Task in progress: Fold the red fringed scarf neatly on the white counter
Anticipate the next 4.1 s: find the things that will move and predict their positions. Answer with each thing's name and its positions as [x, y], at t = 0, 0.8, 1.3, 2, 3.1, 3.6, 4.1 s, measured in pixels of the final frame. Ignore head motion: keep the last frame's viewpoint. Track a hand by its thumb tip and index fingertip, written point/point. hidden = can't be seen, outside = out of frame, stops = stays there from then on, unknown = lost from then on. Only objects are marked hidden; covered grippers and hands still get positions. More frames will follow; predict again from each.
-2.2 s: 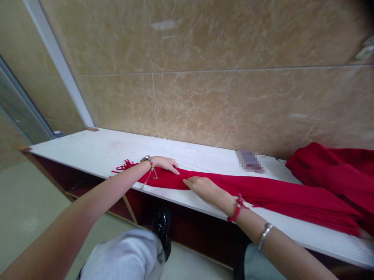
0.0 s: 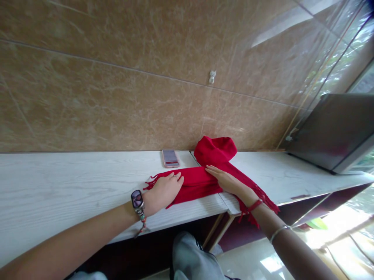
red fringed scarf: [193, 184] [117, 182] [77, 183] [68, 187] [60, 207] [87, 184] [74, 197]
left hand: [174, 185]/[184, 180] [101, 192]/[116, 178] [65, 189]/[76, 175] [59, 190]/[65, 185] [59, 197]/[78, 184] [67, 185]/[78, 179] outside/[11, 174]
right hand: [220, 179]/[204, 169] [137, 197]/[137, 175] [121, 190]/[123, 181] [101, 179]/[109, 157] [82, 203]/[81, 175] [123, 176]/[123, 170] [117, 171]/[116, 173]

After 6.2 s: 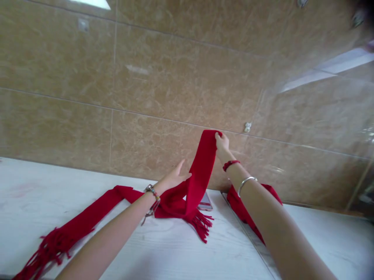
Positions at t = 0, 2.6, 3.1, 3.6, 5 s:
red fringed scarf: [172, 201] [177, 203] [175, 190] [165, 205] [153, 199]
left hand: [189, 174]/[186, 160] [169, 198]/[167, 194] unknown
right hand: [212, 131]/[210, 132] [246, 202]/[247, 204] [237, 181]/[238, 181] [180, 161]/[180, 154] [186, 174]/[184, 168]

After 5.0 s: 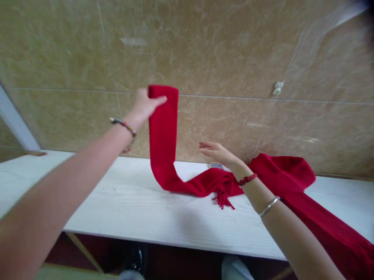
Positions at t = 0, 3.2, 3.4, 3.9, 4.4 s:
red fringed scarf: [169, 177] [182, 203] [187, 201] [167, 178] [158, 179]
left hand: [164, 97]/[159, 92] [123, 192]/[138, 183] [129, 187]/[138, 181] [118, 183]/[120, 183] [106, 176]/[106, 175]
right hand: [201, 151]/[198, 146] [214, 190]/[209, 189] [139, 209]/[138, 188] [161, 166]/[154, 166] [165, 175]/[165, 176]

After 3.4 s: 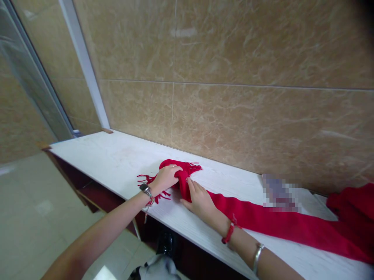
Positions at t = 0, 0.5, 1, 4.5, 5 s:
red fringed scarf: [240, 212] [215, 177] [201, 174] [207, 186] [204, 188]
left hand: [175, 176]/[183, 172] [166, 169]/[167, 169] [155, 160]/[154, 158] [143, 162]/[146, 160] unknown
right hand: [183, 201]/[183, 179] [211, 163]/[202, 161] [208, 173]/[206, 173] [347, 228]/[334, 231] unknown

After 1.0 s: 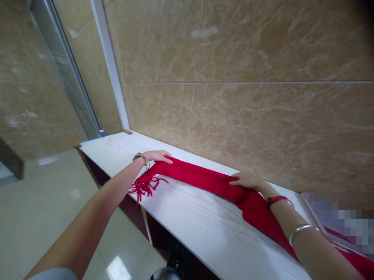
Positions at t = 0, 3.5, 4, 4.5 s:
red fringed scarf: [222, 185] [230, 201] [226, 202] [222, 203]
left hand: [172, 164]/[171, 162] [159, 164]/[162, 162] unknown
right hand: [231, 184]/[228, 184] outside unknown

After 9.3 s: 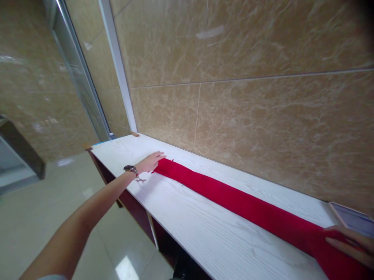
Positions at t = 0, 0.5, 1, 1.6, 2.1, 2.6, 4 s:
red fringed scarf: [251, 207] [218, 188] [246, 198] [262, 196] [279, 209] [264, 201] [270, 207]
left hand: [158, 163]/[165, 158] [240, 216]/[249, 208] [253, 213]/[261, 206] [285, 220]/[296, 218] [255, 200]/[264, 194] [185, 177]/[190, 174] [184, 161]/[189, 161]

